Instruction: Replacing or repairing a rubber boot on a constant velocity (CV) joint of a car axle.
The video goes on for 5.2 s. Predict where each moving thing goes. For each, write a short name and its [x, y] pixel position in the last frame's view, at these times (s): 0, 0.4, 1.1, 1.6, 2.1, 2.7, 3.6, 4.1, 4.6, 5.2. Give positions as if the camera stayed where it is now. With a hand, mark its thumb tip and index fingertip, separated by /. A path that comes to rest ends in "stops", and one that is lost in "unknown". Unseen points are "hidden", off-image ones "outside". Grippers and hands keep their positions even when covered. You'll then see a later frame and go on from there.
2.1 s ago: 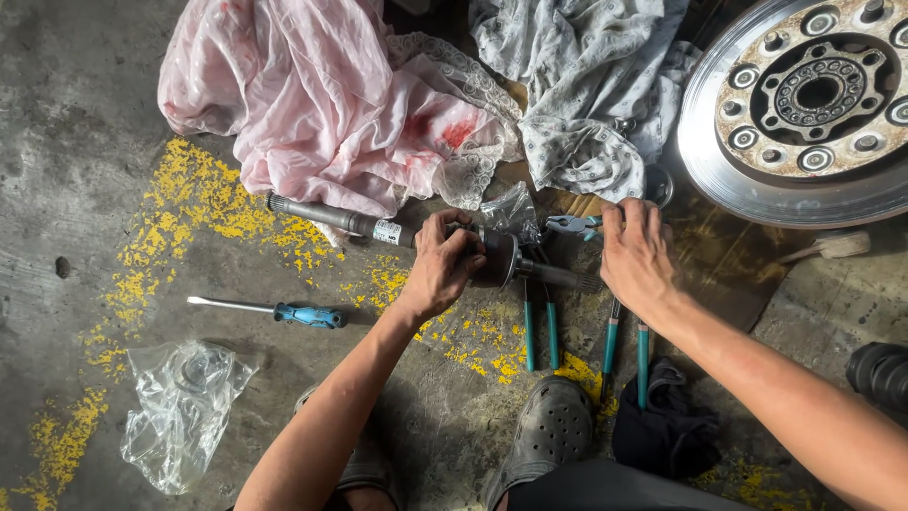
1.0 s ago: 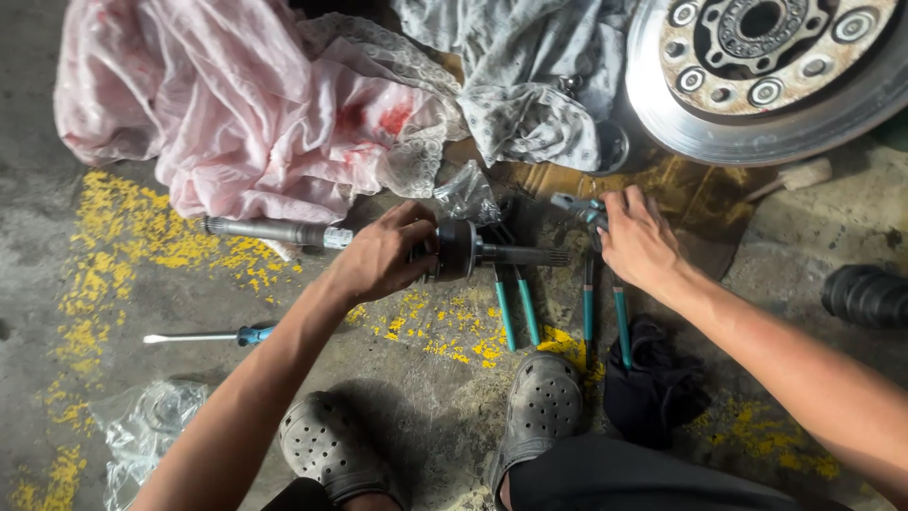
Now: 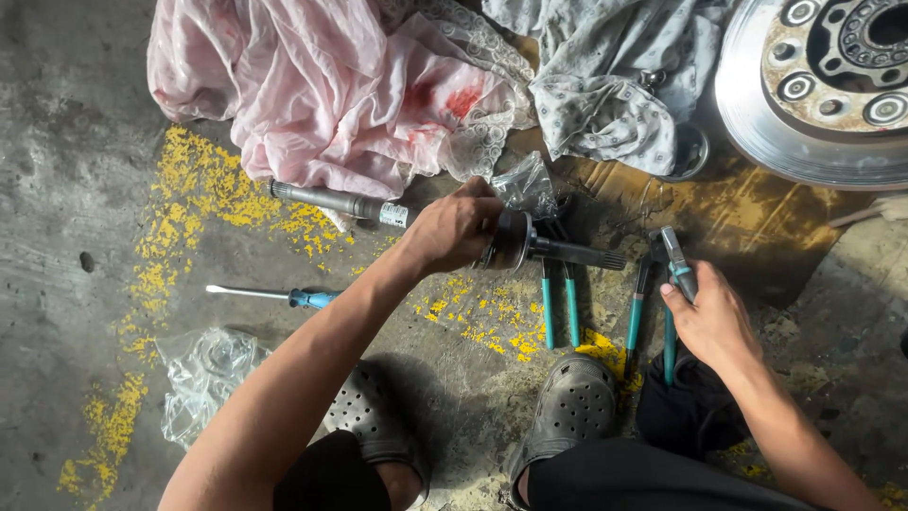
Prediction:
metal CV axle shaft with joint and rubber boot: [447, 227] [435, 243] [422, 234] [421, 234] [420, 230] [422, 239] [425, 244] [421, 247] [407, 262] [417, 271]
combination pliers with teal and black handles: [681, 271] [614, 289] [524, 247] [533, 246] [529, 249] [530, 248] [625, 240] [686, 357] [673, 367] [673, 367]
blue-handled flathead screwdriver: [288, 297] [288, 297] [288, 297] [288, 297] [288, 297] [288, 297] [288, 297] [288, 297] [288, 297] [311, 310]
left hand: [489, 232]/[499, 220] [485, 262]/[483, 234] [487, 257]/[476, 228] [484, 259]/[472, 226] [487, 252]/[476, 226] [483, 259]/[473, 227] [484, 257]/[476, 223] [480, 258]/[472, 228] [470, 264]/[452, 238] [500, 268]/[487, 253]
right hand: [666, 284]/[685, 273] [612, 335]/[616, 309] [549, 285]/[537, 232] [555, 286]/[544, 232] [557, 292]/[551, 240] [553, 285]/[548, 232] [635, 284]/[644, 244] [664, 372]/[711, 363] [448, 351]/[443, 334] [311, 342]/[296, 297]

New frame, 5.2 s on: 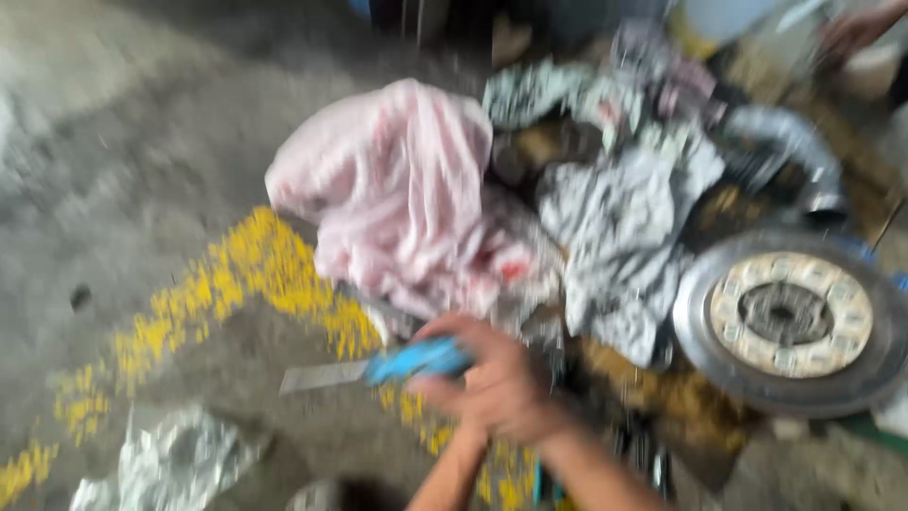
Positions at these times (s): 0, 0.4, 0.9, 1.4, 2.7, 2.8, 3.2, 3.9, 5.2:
metal CV axle shaft with joint and rubber boot: [447, 362] [493, 346] [482, 336] [484, 334] [482, 335] [483, 341] [483, 337] [481, 337] [478, 351]
blue-handled flathead screwdriver: [375, 370] [490, 364] [679, 353] [637, 336] [661, 350] [646, 338] [661, 342] [671, 342] outside
left hand: [525, 379]/[516, 362] [547, 393]/[540, 345] [537, 371]/[529, 343] [537, 371]/[529, 343] [536, 371]/[529, 344] [535, 372]/[528, 346] [536, 370]/[529, 344] [535, 372]/[528, 345] [524, 391]/[536, 363]

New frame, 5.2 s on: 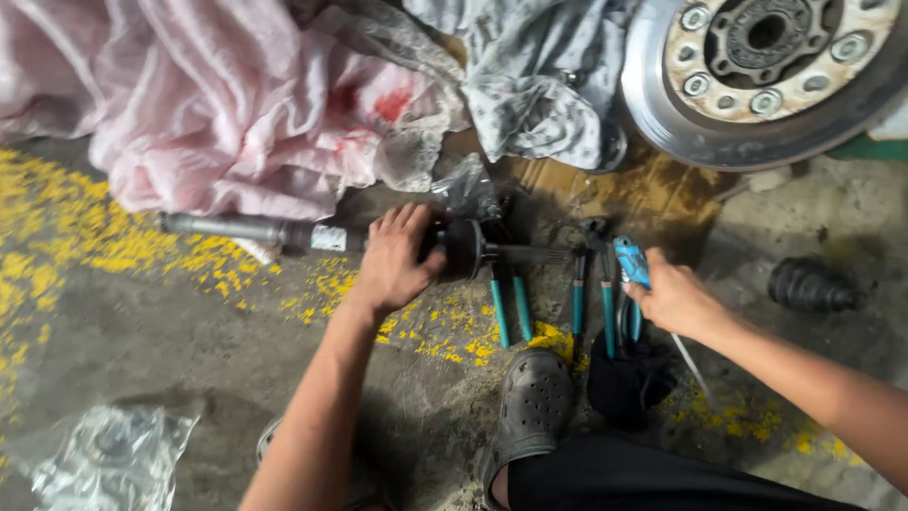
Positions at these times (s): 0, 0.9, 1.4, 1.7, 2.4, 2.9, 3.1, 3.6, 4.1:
metal CV axle shaft with joint and rubber boot: [369, 241] [406, 245] [418, 250] [412, 250] stops
combination pliers with teal and black handles: [630, 312] [630, 312] [655, 300] [463, 329] [437, 335] [427, 334] [432, 334] [421, 340] [438, 337]
blue-handled flathead screwdriver: [661, 312] [671, 297] [699, 288] stops
left hand: [440, 256]/[441, 217] [424, 270]/[439, 223] [430, 277]/[444, 226] [429, 275]/[441, 221] [425, 278]/[436, 223] stops
right hand: [630, 283]/[650, 273] [610, 313]/[652, 297] [644, 320]/[621, 309] [445, 347]/[433, 324] [424, 348]/[407, 328] [414, 355]/[394, 336] [411, 356]/[392, 337] [408, 362]/[391, 343] [412, 358]/[393, 345]

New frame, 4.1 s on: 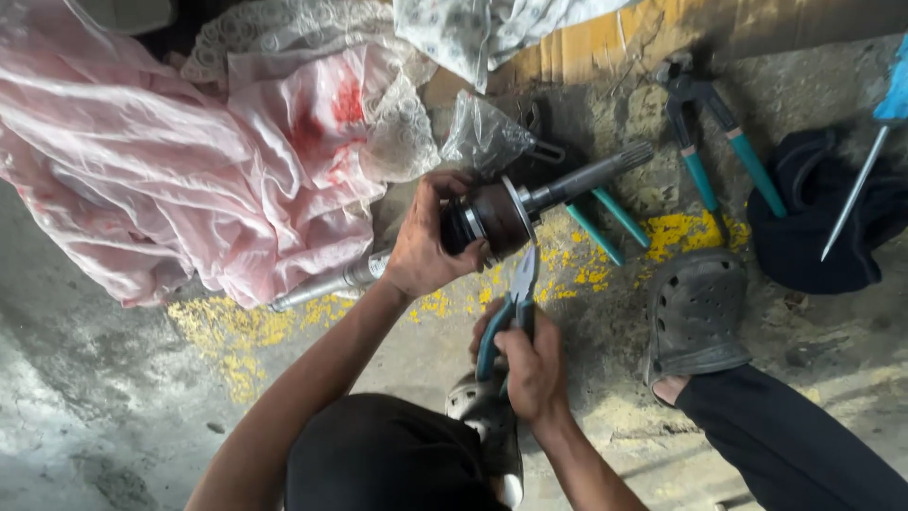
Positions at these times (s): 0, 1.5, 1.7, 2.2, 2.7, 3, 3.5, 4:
combination pliers with teal and black handles: [516, 308] [505, 309] [498, 312] [515, 312] [524, 291] [541, 295] [526, 292] [513, 284]
left hand: [481, 249]/[459, 189] [483, 242]/[460, 183] [481, 246]/[459, 188] [472, 229]/[461, 190] [471, 221]/[458, 181] [475, 223]/[462, 182] [474, 220]/[462, 181] [471, 210]/[459, 170]
right hand: [499, 338]/[481, 326] [497, 335]/[485, 322] [495, 332]/[485, 323] [499, 325]/[500, 315] [507, 313]/[509, 295] [521, 311]/[520, 296] [512, 309]/[514, 295] [499, 290]/[510, 284]

